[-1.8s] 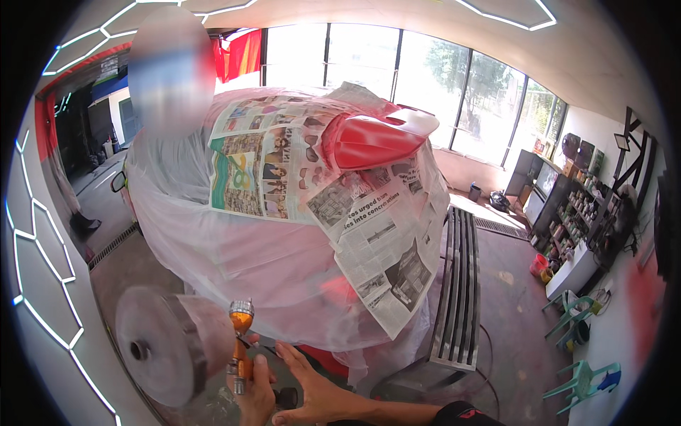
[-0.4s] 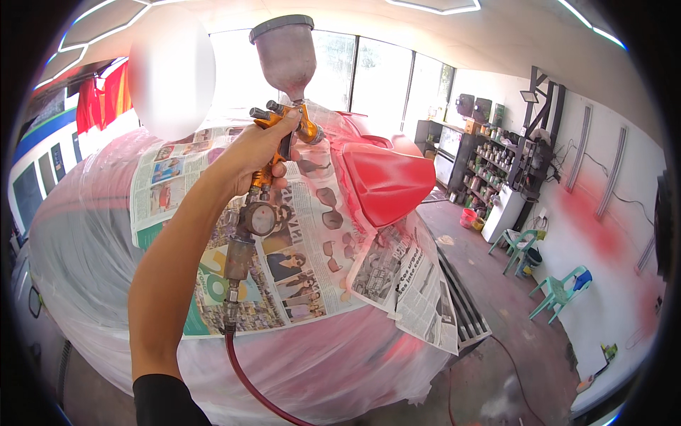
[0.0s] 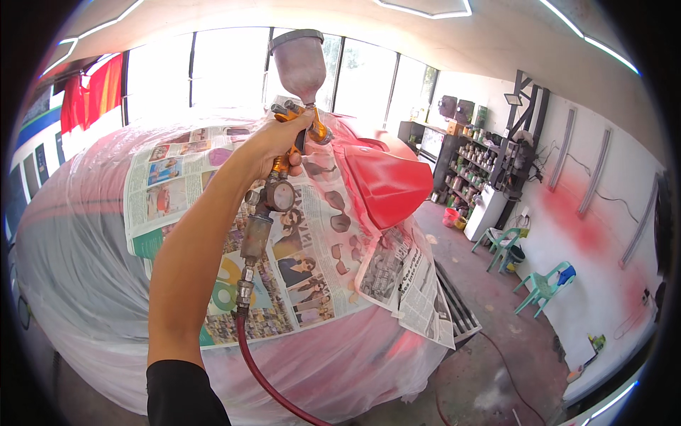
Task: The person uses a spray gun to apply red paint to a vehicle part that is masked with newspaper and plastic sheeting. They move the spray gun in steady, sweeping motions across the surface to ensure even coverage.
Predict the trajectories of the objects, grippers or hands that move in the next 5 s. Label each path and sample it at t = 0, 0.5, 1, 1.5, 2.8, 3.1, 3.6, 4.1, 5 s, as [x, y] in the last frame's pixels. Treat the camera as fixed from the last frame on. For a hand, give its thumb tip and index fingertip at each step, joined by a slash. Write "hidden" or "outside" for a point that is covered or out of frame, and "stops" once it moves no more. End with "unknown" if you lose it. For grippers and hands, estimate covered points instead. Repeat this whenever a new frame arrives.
orange spray gun with gray paint cup: [302, 117] [303, 117] [303, 112] [308, 118] [304, 128] [316, 121] [312, 113] [316, 144] [313, 124]
red air hose: [268, 389] [276, 382] [294, 378] [251, 377] [240, 386] [257, 377] [282, 380] [236, 395] [305, 413]
left hand: [313, 112]/[308, 133] [314, 113]/[312, 130] [313, 104]/[310, 125] [318, 115]/[315, 131] [313, 126]/[312, 143] [326, 119]/[322, 136] [323, 110]/[320, 127] [323, 146]/[318, 164] [326, 126]/[318, 143]
right hand: outside outside outside outside outside/[454, 425] outside stops

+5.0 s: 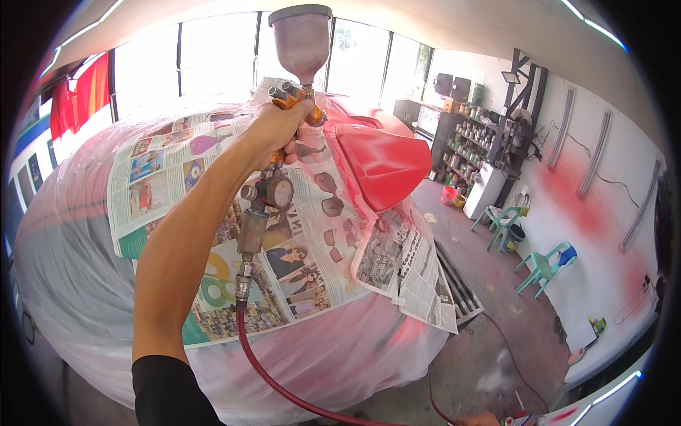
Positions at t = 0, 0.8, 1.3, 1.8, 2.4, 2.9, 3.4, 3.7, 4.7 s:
orange spray gun with gray paint cup: [298, 103] [300, 121] [317, 164] [311, 137] [330, 195] [318, 189] [343, 226] [348, 239] [361, 222]
red air hose: [306, 406] [327, 420] outside outside outside [362, 421] [363, 419] [365, 420] [383, 415]
left hand: [312, 105]/[305, 124] [313, 126]/[300, 153] [332, 175]/[319, 193] [322, 146]/[309, 168] [346, 203]/[328, 224] [332, 200]/[319, 222] [360, 238]/[348, 247] [367, 252]/[352, 260] [384, 233]/[364, 245]
right hand: outside [462, 420]/[458, 416] [459, 416]/[456, 412] [458, 417]/[454, 410] [459, 415]/[467, 415] [458, 412]/[462, 413] [452, 405]/[458, 410] [453, 405]/[459, 411] [469, 398]/[473, 403]

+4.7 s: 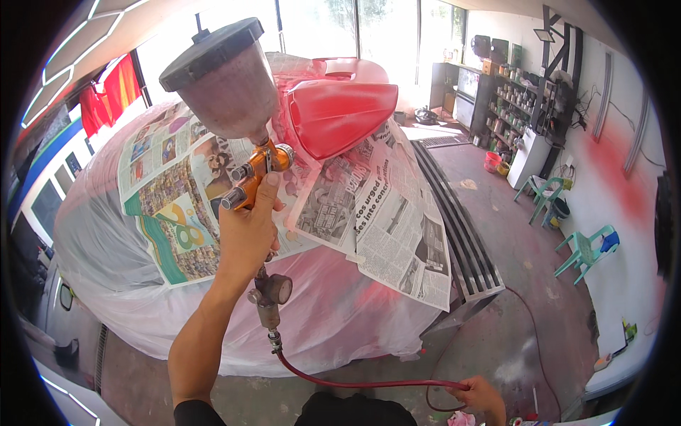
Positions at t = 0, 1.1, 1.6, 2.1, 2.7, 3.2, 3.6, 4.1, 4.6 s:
orange spray gun with gray paint cup: [260, 166] [281, 38] [326, 32] [283, 37] [294, 35] [340, 33] [320, 36] [265, 42] [314, 35]
red air hose: [351, 386] [350, 350] [346, 366] [348, 357] [352, 353] [353, 370] [347, 375] [358, 368] [363, 370]
left hand: [275, 174]/[277, 189] [296, 31]/[285, 56] [337, 23]/[329, 48] [294, 30]/[285, 53] [309, 30]/[298, 51] [354, 28]/[343, 50] [330, 29]/[322, 53] [277, 36]/[270, 56] [326, 32]/[313, 53]
right hand: [449, 391]/[454, 399] [480, 339]/[484, 346] [483, 333]/[486, 336] [483, 327]/[483, 331] stops

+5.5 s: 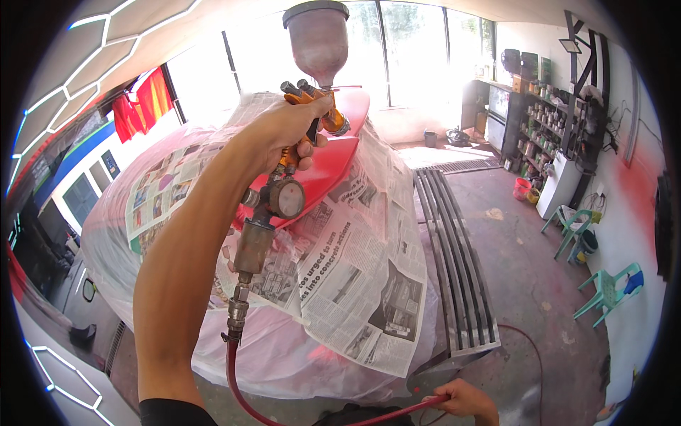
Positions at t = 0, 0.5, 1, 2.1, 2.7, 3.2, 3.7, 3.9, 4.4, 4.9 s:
orange spray gun with gray paint cup: [317, 104] [247, 115] [208, 124] [322, 118] [261, 133] [211, 146] [216, 182] [207, 185] [191, 193] [191, 159]
red air hose: [279, 424] [296, 425] [302, 421] outside outside [326, 424] outside outside outside outside
left hand: [331, 99]/[326, 123] [256, 110]/[250, 134] [219, 120]/[216, 143] [334, 113]/[324, 140] [275, 124]/[269, 151] [221, 133]/[230, 157] [213, 172]/[246, 188] [204, 179]/[239, 194] [195, 185]/[223, 199] [200, 149]/[209, 172]
right hand: [426, 403]/[439, 408] [425, 402]/[434, 404] [423, 400]/[429, 402] [444, 417]/[448, 418] [441, 414]/[447, 415] [415, 423]/[414, 415] [266, 306]/[242, 308] [246, 301]/[226, 308] [224, 299]/[217, 316] [288, 392]/[280, 391]

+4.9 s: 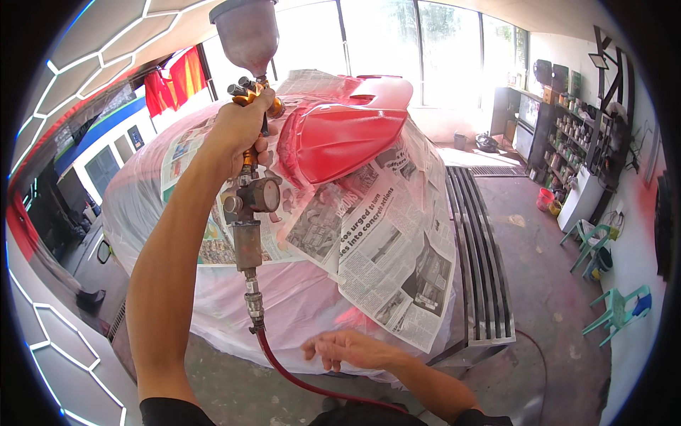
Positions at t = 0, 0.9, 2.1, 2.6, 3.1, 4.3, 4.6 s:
orange spray gun with gray paint cup: [257, 97] [307, 84] [266, 97] [284, 102] [355, 97] [249, 115] [282, 116]
red air hose: [319, 390] [316, 382] [319, 379] [322, 385] [337, 391] [331, 382] [331, 391]
left hand: [270, 87]/[271, 114] [322, 80]/[314, 102] [278, 91]/[275, 112] [298, 98]/[295, 120] [372, 96]/[362, 117] [267, 112]/[263, 133] [300, 115]/[292, 137]
right hand: [317, 348]/[304, 350] [379, 397]/[390, 403] [383, 397]/[393, 401] [384, 398]/[396, 404] [393, 402]/[405, 408] stops

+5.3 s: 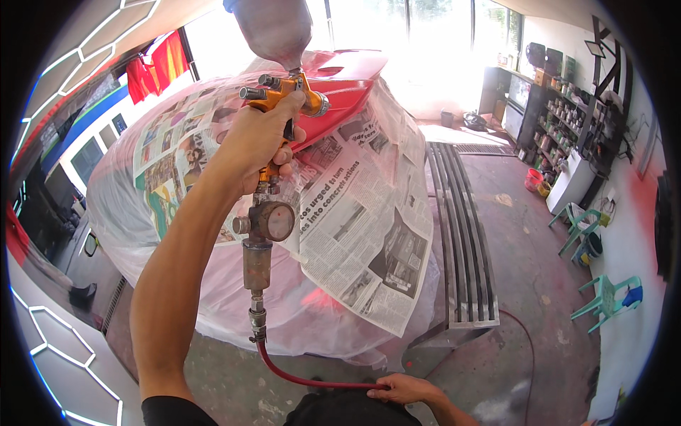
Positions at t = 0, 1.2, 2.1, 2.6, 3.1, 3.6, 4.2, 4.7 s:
orange spray gun with gray paint cup: [287, 94] [247, 122] [211, 159] [234, 168] [351, 246] [378, 219] [351, 209] [321, 191]
red air hose: [311, 383] [311, 387] [312, 388] [331, 380] [374, 390] [345, 387] [325, 371] [315, 337]
left hand: [302, 94]/[295, 117] [264, 122]/[260, 148] [222, 162]/[226, 181] [246, 174]/[252, 192] [361, 265]/[357, 247] [372, 308]/[385, 295] [360, 293]/[374, 284] [359, 295]/[371, 287]
right hand: [368, 394]/[383, 398] [366, 395]/[381, 398] [369, 394]/[382, 397] [378, 392]/[390, 390] [338, 307]/[357, 255] [365, 230]/[357, 240] [316, 218]/[325, 229] [300, 197]/[318, 210]

